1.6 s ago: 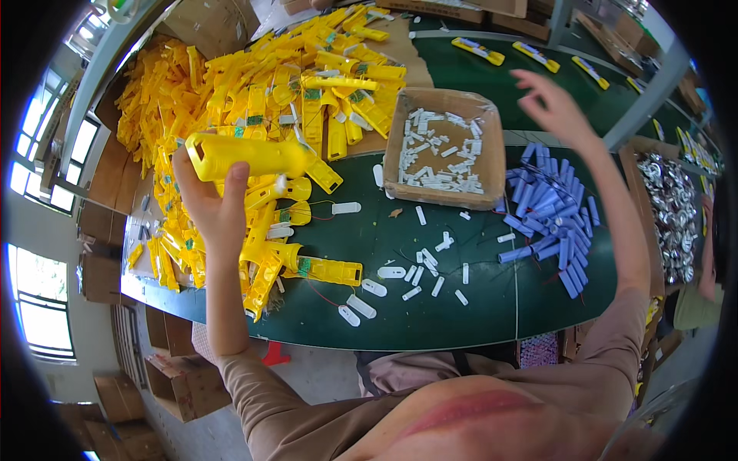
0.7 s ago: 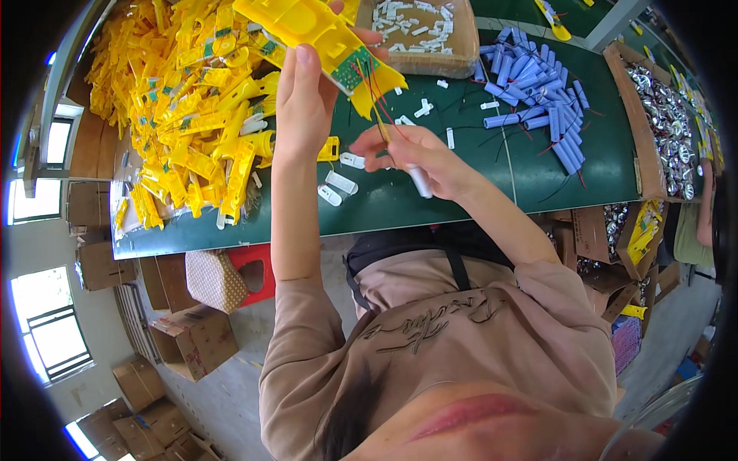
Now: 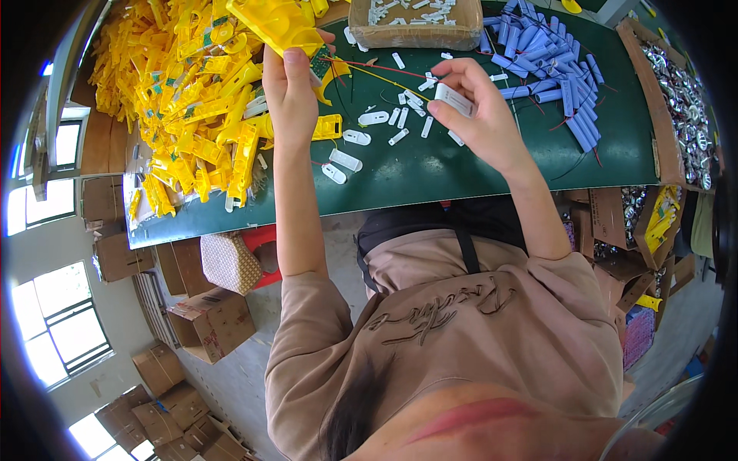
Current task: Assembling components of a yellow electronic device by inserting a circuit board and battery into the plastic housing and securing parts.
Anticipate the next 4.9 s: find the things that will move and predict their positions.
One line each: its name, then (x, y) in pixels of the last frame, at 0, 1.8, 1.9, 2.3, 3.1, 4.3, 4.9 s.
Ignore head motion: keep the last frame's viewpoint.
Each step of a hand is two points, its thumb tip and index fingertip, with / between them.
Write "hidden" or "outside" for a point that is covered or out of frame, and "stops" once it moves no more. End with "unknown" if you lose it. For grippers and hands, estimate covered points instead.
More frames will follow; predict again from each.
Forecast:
yellow plastic housing with circuit board: (286, 30) (457, 117) (455, 118) (459, 109) (452, 92) (414, 72) (404, 89)
blue cylindrical battery: (514, 92) (514, 92) (514, 92) (514, 92) (514, 92) (514, 92) (501, 84)
left hand: (292, 44)/(310, 32) (430, 103)/(447, 115) (428, 102)/(446, 114) (435, 100)/(455, 99) (445, 104)/(442, 79) (422, 88)/(410, 66) (410, 105)/(404, 80)
right hand: (432, 104)/(434, 80) (495, 95)/(466, 76) (488, 98)/(464, 75) (470, 91)/(472, 66) (464, 96)/(463, 97) (434, 109)/(441, 100) (500, 87)/(496, 73)

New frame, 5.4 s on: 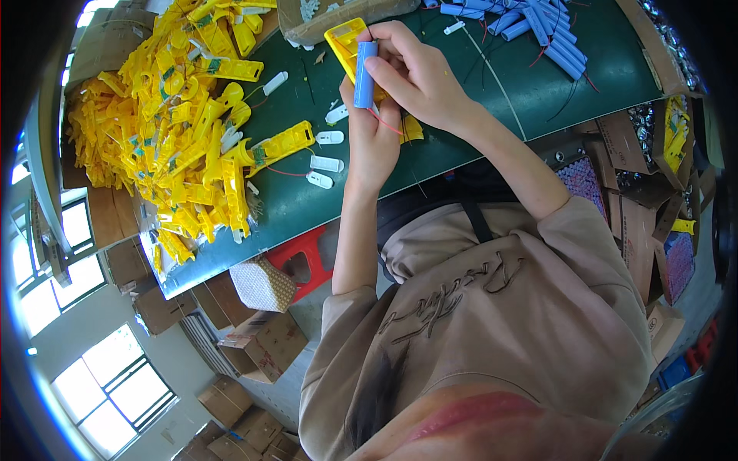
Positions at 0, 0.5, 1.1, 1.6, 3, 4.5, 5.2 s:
yellow plastic housing with circuit board: (364, 71) (382, 77) (381, 81) (356, 76) (350, 72) (373, 80) (286, 77)
blue cylindrical battery: (364, 75) (395, 61) (395, 68) (461, 46) hidden hidden hidden
blue cylindrical battery: hidden hidden hidden hidden hidden (375, 69) (277, 70)
left hand: (386, 98)/(364, 68) (402, 105)/(387, 73) (401, 106)/(388, 74) (375, 95)/(351, 66) (368, 88)/(347, 63) (391, 99)/(377, 77) (295, 86)/(288, 72)
right hand: (373, 63)/(363, 41) (375, 60)/(381, 38) (375, 64)/(383, 49) (447, 33)/(449, 18) (430, 42)/(436, 33) (358, 65)/(351, 17) outside

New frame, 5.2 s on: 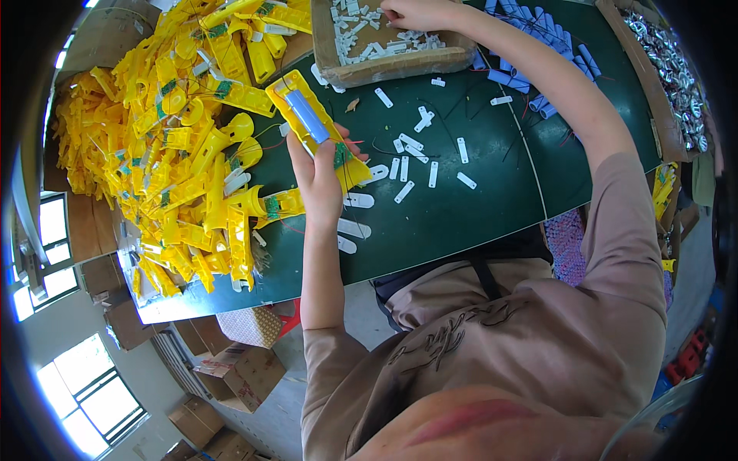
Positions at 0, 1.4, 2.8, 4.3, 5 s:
yellow plastic housing with circuit board: (317, 127) (369, 129) (372, 134) outside outside
yellow plastic housing with circuit board: hidden hidden hidden (235, 12) (212, 3)
blue cylindrical battery: (307, 116) (381, 137) (371, 124) outside outside
small white plastic strip: hidden (353, 111) (358, 78) hidden hidden
left hand: (328, 141)/(318, 120) (382, 170)/(355, 133) (380, 166)/(373, 129) (270, 45)/(270, 21) (232, 4)/outside
right hand: (392, 24)/(395, 21) (369, 111)/(371, 97) (378, 99)/(355, 68) outside outside

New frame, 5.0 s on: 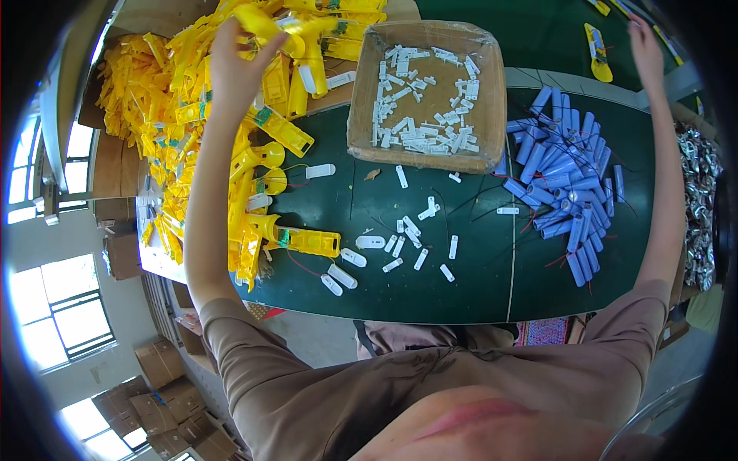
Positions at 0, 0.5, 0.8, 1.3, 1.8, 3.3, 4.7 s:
yellow plastic housing with circuit board: (268, 28) (331, 166) (307, 192) (305, 168) (350, 161) (433, 239) (393, 185)
white wired module: hidden (417, 291) (356, 303) (387, 262) (432, 239) hidden hidden
left hand: (285, 40)/(266, 19) (171, 224)/(235, 105) (242, 225)/(318, 155) (285, 180)/(307, 158) (347, 188)/(359, 177) (405, 248)/(433, 206) (386, 203)/(392, 176)
right hand: (631, 26)/(631, 18) (377, 231)/(353, 177) (374, 276)/(343, 254) (376, 250)/(363, 250) (433, 250)/(425, 235) (440, 227)/(456, 183) (399, 222)/(405, 227)

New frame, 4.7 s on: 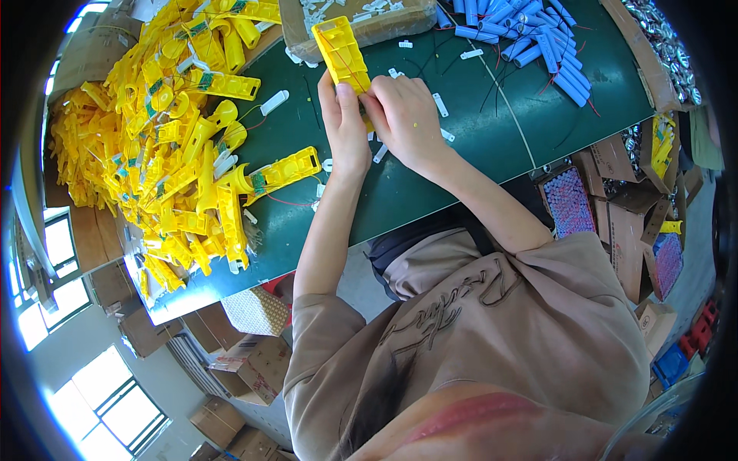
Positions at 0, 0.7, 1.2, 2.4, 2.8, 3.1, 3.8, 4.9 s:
yellow plastic housing with circuit board: (345, 63) (341, 63) (349, 72) (369, 68) (373, 69) (375, 71) (364, 69) (323, 71)
blue cylindrical battery: hidden hidden hidden (385, 68) (383, 63) (382, 63) (366, 60) (320, 65)
left hand: (345, 82)/(342, 65) (349, 88)/(337, 64) (359, 87)/(346, 65) (374, 88)/(362, 61) (382, 89)/(370, 61) (384, 90)/(370, 61) (376, 90)/(359, 61) (341, 88)/(315, 69)
right hand: (367, 100)/(375, 98) (367, 109)/(368, 100) (448, 43)/(442, 32) (372, 55)/(373, 40) (372, 51)/(375, 39) (369, 51)/(375, 41) (367, 43)/(360, 7) (350, 4)/(348, 1)

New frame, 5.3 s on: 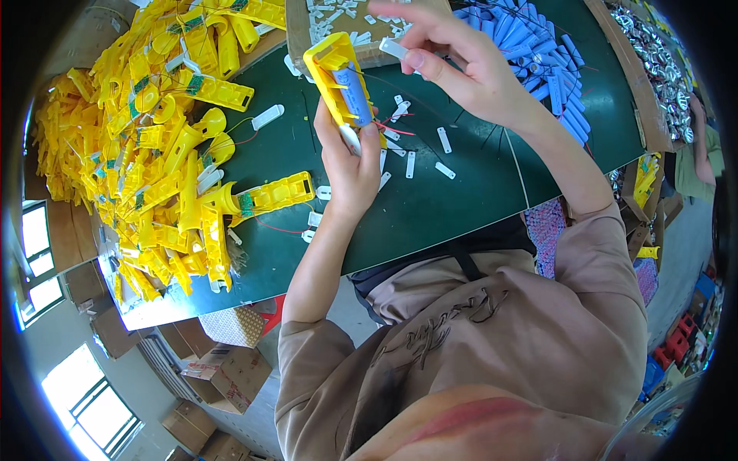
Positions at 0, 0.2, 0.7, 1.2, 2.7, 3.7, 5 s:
yellow plastic housing with circuit board: (344, 90) (346, 91) (356, 94) (371, 95) outside outside hidden
yellow plastic housing with circuit board: hidden hidden hidden hidden hidden (187, 23) (384, 90)
blue cylindrical battery: (352, 96) (354, 94) (364, 101) (378, 96) outside outside hidden
small white plastic strip: (394, 50) (400, 60) (379, 52) (371, 46) hidden hidden hidden
white wired module: hidden hidden hidden hidden hidden (292, 52) (442, 72)
left hand: (367, 125)/(331, 91) (366, 123)/(337, 89) (377, 127)/(344, 91) (382, 127)/(360, 89) (288, 128)/(266, 75) (107, 8)/(137, 6) (364, 118)/(373, 95)
right hand: (407, 62)/(384, 36) (405, 65)/(386, 45) (394, 55)/(388, 44) (386, 51)/(390, 48) outside (426, 1)/outside (453, 81)/(427, 93)

